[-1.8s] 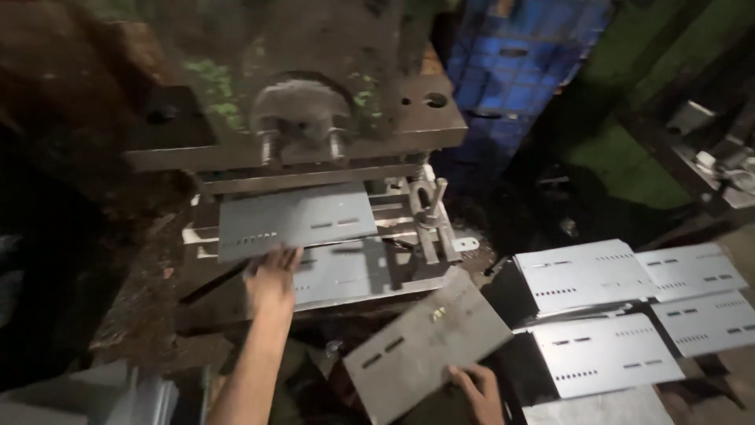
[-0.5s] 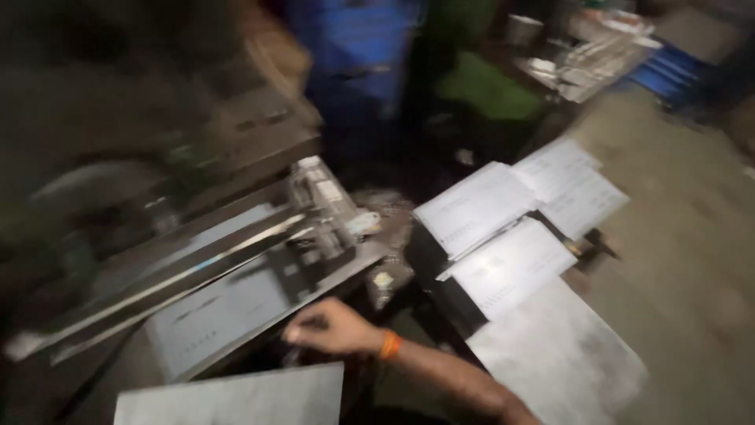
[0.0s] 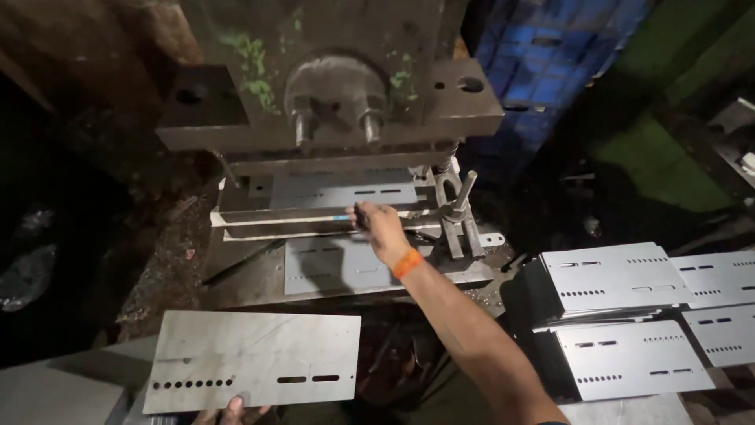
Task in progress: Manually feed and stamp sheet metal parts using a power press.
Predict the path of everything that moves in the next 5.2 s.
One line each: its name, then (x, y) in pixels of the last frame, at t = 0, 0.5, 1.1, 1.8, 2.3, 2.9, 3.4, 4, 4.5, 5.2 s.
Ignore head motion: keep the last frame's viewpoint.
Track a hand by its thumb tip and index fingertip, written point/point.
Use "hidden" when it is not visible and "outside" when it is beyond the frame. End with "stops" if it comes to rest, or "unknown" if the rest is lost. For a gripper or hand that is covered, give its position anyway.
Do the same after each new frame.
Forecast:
slotted sheet metal plate: (343, 192) (345, 258) (345, 258) (345, 258) (345, 258) hidden hidden hidden hidden hidden
slotted sheet metal plate: hidden (269, 339) (336, 196) (353, 188) (353, 188) (349, 253) (347, 264) (337, 266) stops
right hand: (361, 204)/(354, 209) (381, 287)/(379, 311) (479, 354)/(476, 369) (442, 342)/(444, 353) (364, 227)/(360, 237) (365, 274)/(366, 287) (383, 301)/(408, 279) (389, 293)/(410, 262) (390, 286)/(404, 261) (385, 283)/(402, 264)

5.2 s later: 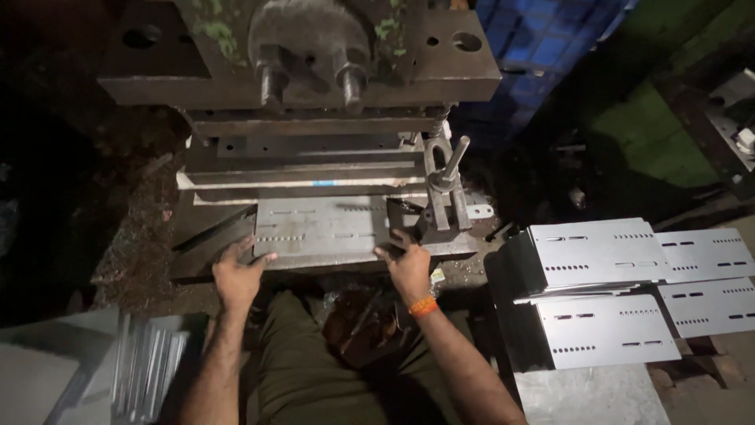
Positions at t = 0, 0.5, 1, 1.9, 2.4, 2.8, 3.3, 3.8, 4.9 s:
sheet metal plate: (33, 384) (33, 384) outside (314, 163) (327, 150) (327, 150) (327, 150) (348, 202) (437, 344)
sheet metal plate: hidden hidden hidden (44, 368) (44, 368) (44, 368) outside (178, 332) (313, 159)
left hand: (273, 255)/(249, 239) (230, 366)/(181, 323) outside (300, 182)/(294, 180) (352, 239)/(350, 234) (183, 377)/(134, 345) (77, 422)/(7, 397) (178, 353)/(174, 336) (397, 340)/(399, 325)
right hand: (375, 250)/(393, 231) (418, 303)/(422, 289) (416, 308)/(423, 299) (422, 323)/(430, 315) (419, 321)/(425, 316) (418, 310)/(422, 301) (354, 214)/(353, 210) (376, 221)/(376, 213) (467, 362)/(472, 351)

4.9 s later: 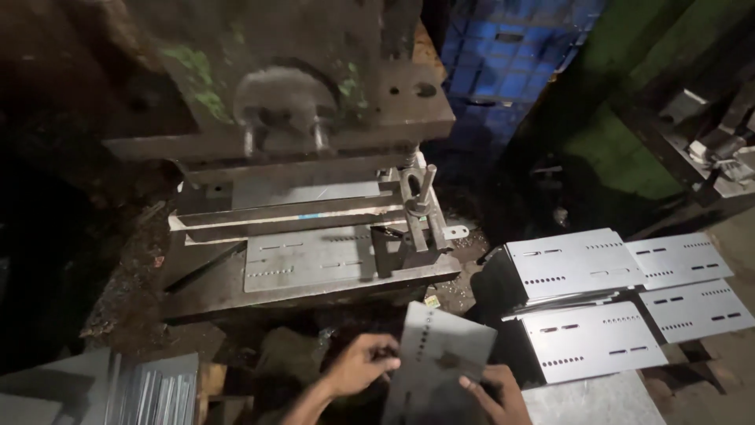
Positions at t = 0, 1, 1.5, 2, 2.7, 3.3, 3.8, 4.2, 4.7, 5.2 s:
sheet metal plate: (436, 366) (256, 261) (311, 199) (333, 193) (325, 195) (322, 258) stops
sheet metal plate: (307, 191) (386, 229) (497, 387) (428, 383) (247, 368) (276, 320) (327, 199) (325, 198) (325, 198) (296, 198)
left hand: (397, 364)/(398, 349) (240, 303)/(234, 292) (305, 208)/(306, 215) (380, 384)/(373, 375) (219, 418)/(221, 394) (257, 353)/(249, 339) (307, 203)/(304, 210) (340, 296)/(343, 306) (300, 353)/(309, 348) (303, 353)/(304, 351)
right hand: (470, 385)/(475, 373) (387, 256)/(385, 262) (510, 424)/(513, 408) (456, 383)/(462, 374) (351, 211)/(346, 220) (378, 297)/(378, 316) (468, 356)/(465, 371) (448, 352)/(451, 364) (397, 299)/(398, 308) (333, 203)/(331, 209)

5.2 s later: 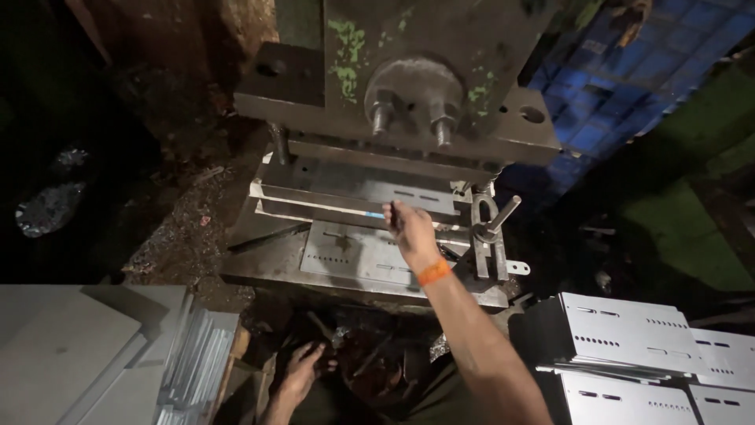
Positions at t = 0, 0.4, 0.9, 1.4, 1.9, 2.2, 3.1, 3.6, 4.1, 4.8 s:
sheet metal plate: (383, 192) (376, 251) (375, 260) (370, 257) (362, 254) stops
sheet metal plate: (57, 342) (57, 342) (57, 342) (57, 342) (57, 342) (43, 377) (295, 266) (378, 200) (391, 190) (391, 190)
sheet metal plate: hidden hidden hidden hidden hidden hidden (244, 335) (244, 335) (244, 335) (13, 367)
left hand: (319, 345)/(319, 343) (323, 345)/(325, 344) (332, 290)/(307, 261) (323, 279)/(303, 258) (175, 372)/(98, 317) (110, 397)/(17, 361) (270, 301)/(264, 290) (366, 203)/(365, 209) (324, 365)/(309, 327) (54, 407)/(41, 384)
right hand: (399, 207)/(395, 212) (387, 277)/(383, 291) (403, 303)/(431, 286) (406, 297)/(435, 279) (436, 356)/(445, 344) (429, 354)/(436, 343) (439, 373)/(449, 362) (444, 384)/(451, 377) (445, 378)/(456, 370) (412, 305)/(413, 295)

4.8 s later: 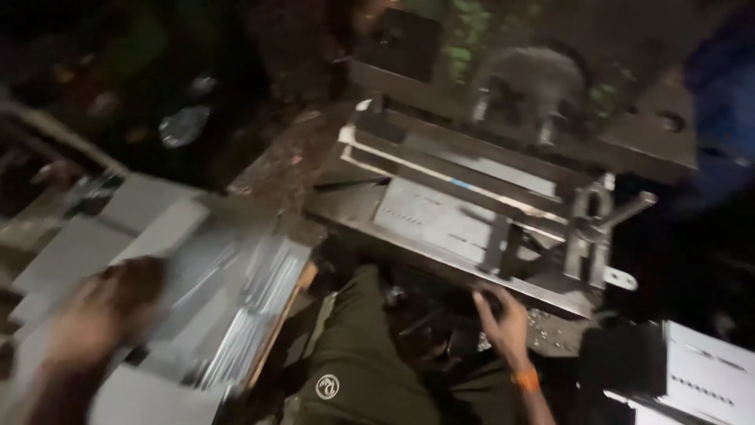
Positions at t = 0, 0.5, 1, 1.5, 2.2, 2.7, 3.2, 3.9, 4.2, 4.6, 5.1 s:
sheet metal plate: (484, 165) (479, 170) (536, 406) (518, 408) (380, 298) (424, 194) (479, 171) (479, 171) (471, 172) (439, 230) (428, 228)
sheet metal plate: (132, 257) (263, 258) (455, 169) (481, 176) (481, 176) (479, 295) (501, 406) (400, 316) (342, 285) (327, 285) (453, 172)
left hand: (159, 296)/(153, 276) (236, 284)/(230, 262) (424, 184)/(415, 179) (492, 326)/(497, 310) (343, 311)/(346, 292) (385, 218)/(381, 215) (467, 190)/(462, 201) (362, 331)/(367, 322) (306, 309)/(305, 286) (289, 317)/(289, 290) (424, 184)/(419, 183)
right hand: (477, 296)/(480, 286) (480, 187)/(477, 191) outside/(534, 424) outside (493, 226)/(476, 233) (497, 321)/(496, 321) outside (477, 273)/(466, 274) (487, 192)/(476, 194) (454, 261)/(442, 273) (505, 369)/(496, 381)

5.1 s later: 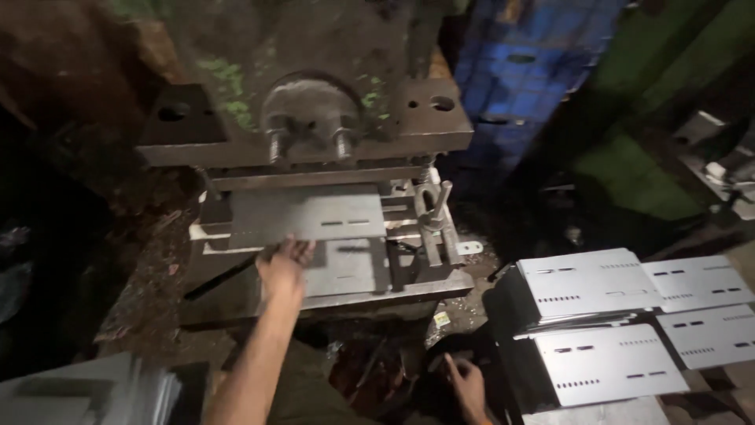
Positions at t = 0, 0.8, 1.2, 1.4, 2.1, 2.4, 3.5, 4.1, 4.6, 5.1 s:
sheet metal plate: (307, 215) (316, 208) (316, 208) (316, 208) (321, 265) (309, 273) (322, 264) stops
plain sheet metal plate: hidden hidden outside outside outside outside outside outside (305, 218) (318, 200)
left hand: (289, 236)/(285, 237) (307, 365)/(314, 368) (294, 371)/(303, 366) (296, 370)/(304, 367) (299, 368)/(299, 363) (302, 371)/(309, 368) outside outside (300, 239)/(288, 237) (341, 275)/(339, 281)
right hand: (445, 356)/(444, 371) (428, 364)/(440, 360) (379, 308)/(383, 322) (343, 250)/(339, 259) (336, 303)/(344, 318) (316, 308)/(320, 286) (373, 347)/(376, 335) (422, 351)/(429, 341) (420, 364)/(427, 354) (417, 363)/(428, 353)

